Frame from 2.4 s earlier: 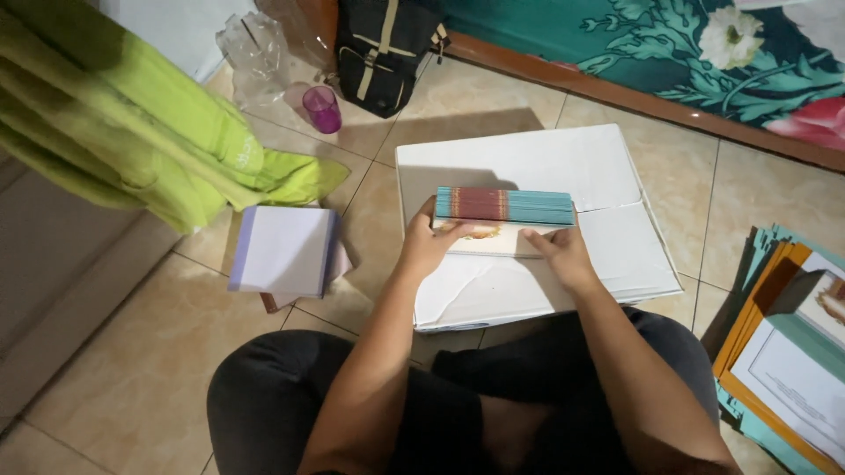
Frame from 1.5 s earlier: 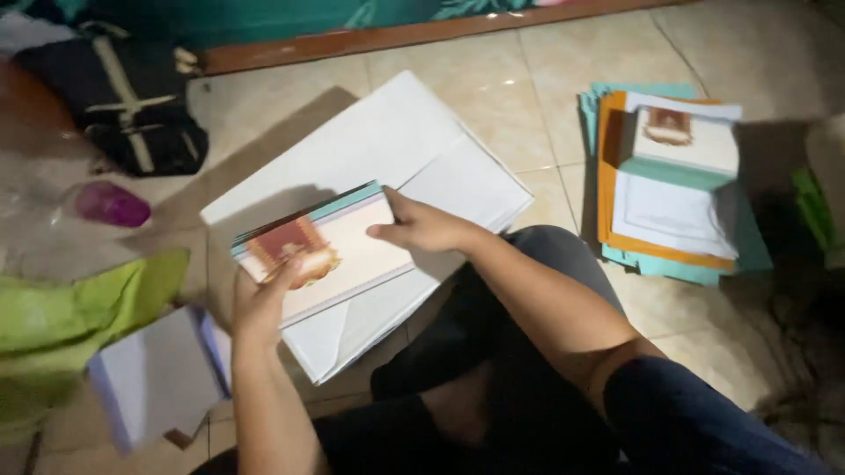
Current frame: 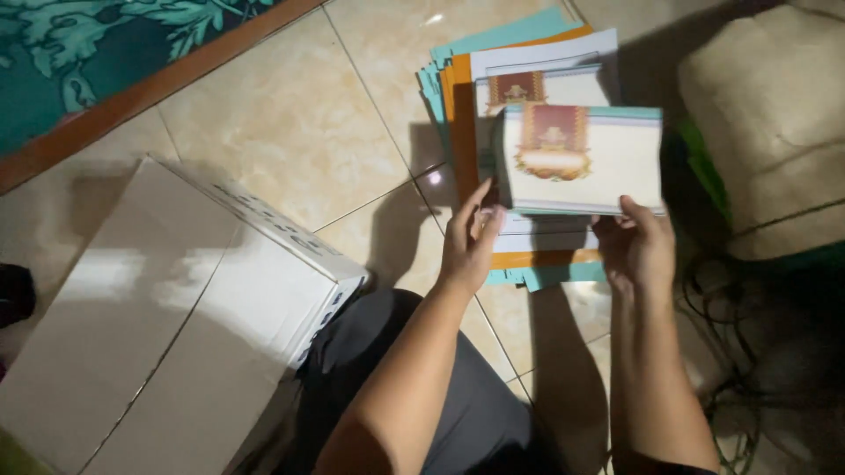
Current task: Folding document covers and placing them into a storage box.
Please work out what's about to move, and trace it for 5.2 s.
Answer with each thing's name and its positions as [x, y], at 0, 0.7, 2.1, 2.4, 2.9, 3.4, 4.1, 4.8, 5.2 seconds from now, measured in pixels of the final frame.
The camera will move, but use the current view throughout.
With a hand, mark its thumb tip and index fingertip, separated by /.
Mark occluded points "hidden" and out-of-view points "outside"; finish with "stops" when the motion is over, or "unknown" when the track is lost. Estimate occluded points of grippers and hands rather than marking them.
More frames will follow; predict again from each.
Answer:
stack of cream and teal folded covers: [581, 161] [569, 112] [558, 111] [547, 117] [547, 117] hidden hidden hidden hidden
stack of unfolded lavender covers: outside outside outside outside outside outside [118, 429] outside [253, 459]
left hand: [500, 213]/[490, 185] [492, 211]/[497, 171] [488, 201]/[471, 159] [480, 204]/[461, 156] [403, 312]/[355, 267] outside outside/[277, 447] outside outside
right hand: [630, 203]/[641, 194] [600, 138]/[617, 136] [634, 149]/[609, 138] [634, 153]/[589, 136] [493, 331]/[491, 295] outside/[271, 474] [84, 434]/[119, 386] outside [242, 385]/[257, 361]

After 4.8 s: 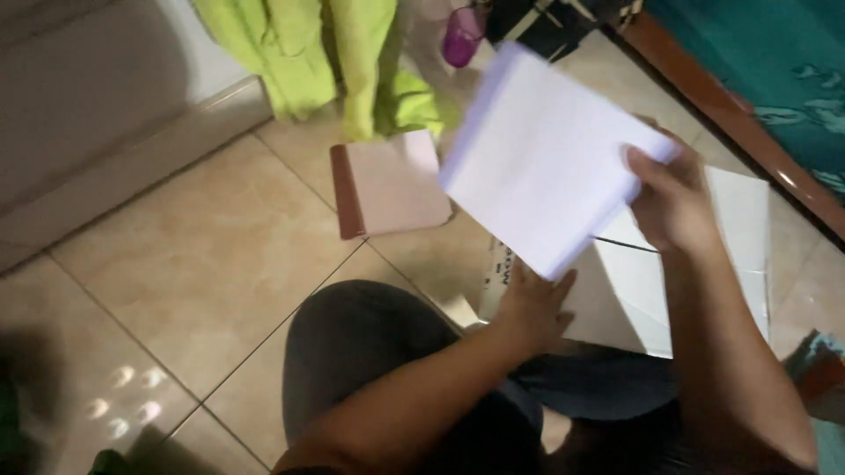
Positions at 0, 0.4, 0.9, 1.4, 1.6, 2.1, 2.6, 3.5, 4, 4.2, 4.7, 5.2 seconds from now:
stack of unfolded lavender covers: [554, 161] [719, 310] [721, 303] [714, 282] [743, 279] [746, 279] [708, 283] [623, 274] [612, 276] [621, 276] stops
lavender cover with gold ornament: hidden hidden hidden hidden hidden hidden hidden hidden hidden hidden [602, 270] [577, 265]
left hand: [571, 320]/[571, 274] [537, 279]/[567, 259] [629, 296]/[613, 253] [633, 285]/[619, 228] [612, 269]/[658, 242] [636, 272]/[655, 248] [616, 272]/[611, 234] [568, 239]/[532, 198] [598, 332]/[599, 285] [587, 304]/[591, 280] [592, 304]/[593, 286] [570, 236]/[565, 186]
right hand: [634, 160]/[628, 135] [834, 303]/[785, 293] [756, 308]/[750, 272] [693, 309]/[739, 259] [728, 297]/[817, 264] [724, 298]/[752, 259] [689, 297]/[713, 266] [632, 273]/[639, 256] [639, 281]/[652, 264] [644, 294]/[654, 278] [647, 296]/[670, 266] [591, 319]/[584, 281]

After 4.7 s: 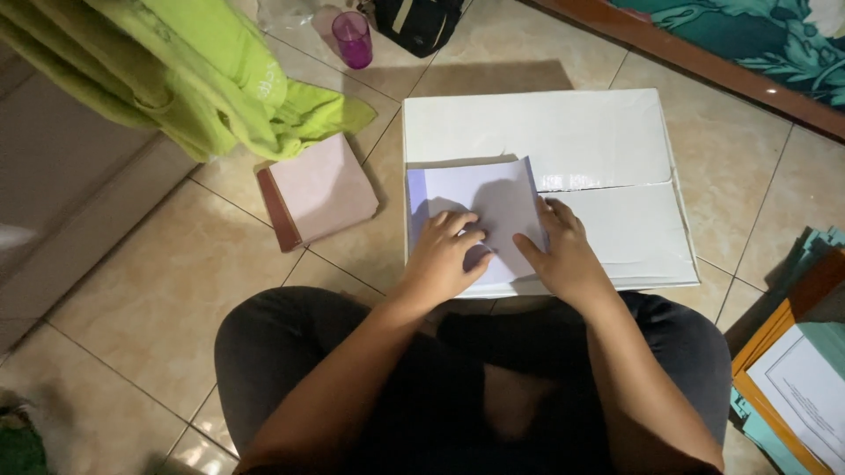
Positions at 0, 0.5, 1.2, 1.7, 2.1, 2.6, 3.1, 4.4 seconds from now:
lavender cover with gold ornament: [478, 222] [443, 223] [445, 225] [447, 228] [438, 231] [594, 186] [616, 211] [616, 211]
lavender cover with gold ornament: hidden hidden hidden hidden hidden hidden [478, 223] [442, 227]
left hand: [486, 256]/[483, 238] [431, 198]/[412, 154] [445, 220]/[449, 181] [447, 212]/[436, 168] [448, 217]/[399, 197] [485, 234]/[483, 201] [493, 255]/[480, 213] [445, 224]/[448, 186]
right hand: [520, 234]/[542, 201] [474, 269]/[469, 236] [470, 266]/[486, 224] [474, 235]/[492, 214] [467, 250]/[470, 235] [622, 201]/[638, 176] [519, 229]/[541, 214] [478, 298]/[480, 264]

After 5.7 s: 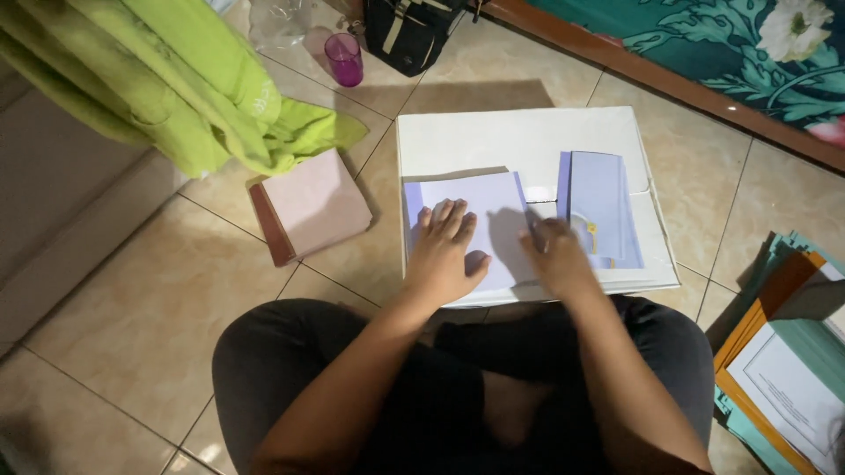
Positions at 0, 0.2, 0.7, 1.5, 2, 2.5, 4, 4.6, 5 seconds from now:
stack of unfolded lavender covers: [470, 235] [470, 235] [470, 235] [470, 235] [470, 235] [490, 229] [576, 213] stops
lavender cover with gold ornament: [601, 222] [601, 222] [601, 222] [585, 214] [452, 227] [446, 235] [420, 215] [442, 229] [448, 230]
lavender cover with gold ornament: [594, 206] [594, 206] [594, 206] [586, 208] [450, 219] [446, 231] [420, 211] [441, 223] [446, 226]
left hand: [489, 261]/[472, 217] [484, 263]/[474, 220] [484, 255]/[473, 219] [478, 251]/[472, 220] [450, 230]/[426, 211] [435, 235]/[423, 223] [404, 216]/[386, 188] [416, 228]/[400, 195] [423, 221]/[418, 215]
right hand: [520, 235]/[533, 227] [509, 249]/[537, 221] [517, 248]/[542, 222] [587, 229]/[643, 193] [496, 234]/[497, 215] [514, 214]/[527, 219] [618, 211]/[634, 195] [622, 214]/[639, 207] [592, 205]/[618, 179]

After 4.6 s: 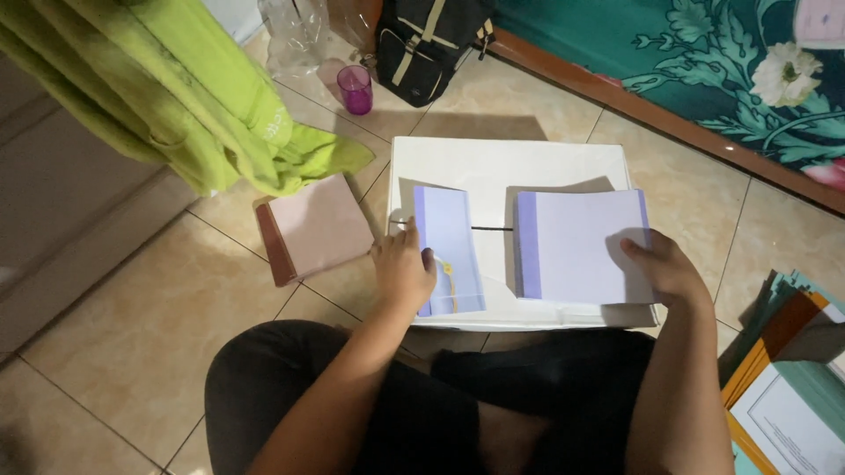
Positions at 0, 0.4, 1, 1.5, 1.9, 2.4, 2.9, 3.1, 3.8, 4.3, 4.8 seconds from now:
lavender cover with gold ornament: [449, 253] [455, 254] [477, 248] [481, 250] [473, 248] [444, 252] hidden hidden hidden hidden hidden
lavender cover with gold ornament: [448, 248] [453, 251] [480, 244] [485, 247] [471, 245] [439, 248] [430, 251] stops
lavender cover with gold ornament: hidden hidden hidden hidden hidden hidden [584, 241] [585, 240] [564, 240] [576, 242] [548, 248]
left hand: [424, 252]/[410, 220] [431, 245]/[427, 240] [448, 250]/[450, 252] [448, 255]/[452, 233] [455, 251]/[447, 236] [465, 263]/[469, 223] [579, 302]/[565, 263] [573, 302]/[563, 268] [582, 289]/[572, 270] [578, 300]/[567, 266] [564, 264]/[545, 223]
right hand: [625, 244]/[642, 237] [596, 235]/[621, 210] [501, 253]/[501, 234] [504, 256]/[513, 226] [490, 267]/[497, 236] [593, 264]/[648, 243] [632, 245]/[665, 240] [649, 246]/[672, 246] [614, 252]/[601, 231] [635, 255]/[654, 208] [575, 268]/[571, 262]

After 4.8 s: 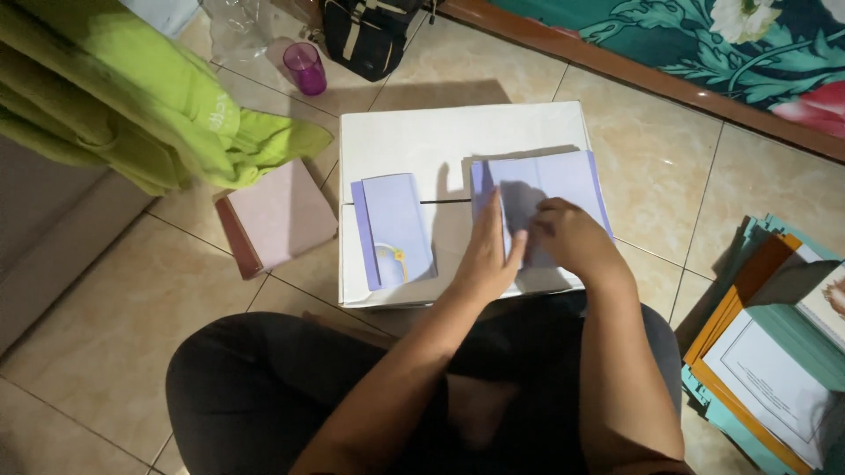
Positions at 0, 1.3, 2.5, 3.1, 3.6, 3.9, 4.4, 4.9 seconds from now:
lavender cover with gold ornament: [507, 214] [390, 233] [378, 222] [378, 222] [378, 222] [378, 222] hidden hidden
lavender cover with gold ornament: hidden [531, 214] [519, 210] [516, 214] [496, 212] [492, 214] [368, 197] [367, 223]
left hand: [521, 229]/[500, 188] [442, 284]/[425, 241] [498, 261]/[484, 233] [495, 261]/[485, 235] [479, 243]/[472, 208] [488, 270]/[480, 237] [417, 236]/[430, 186] [468, 243]/[453, 220]
right hand: [537, 232]/[533, 226] [567, 209]/[589, 219] [549, 234]/[589, 192] [583, 212]/[584, 205] [497, 249]/[494, 240] [506, 244]/[529, 197] [561, 209]/[560, 182] [544, 229]/[580, 205]

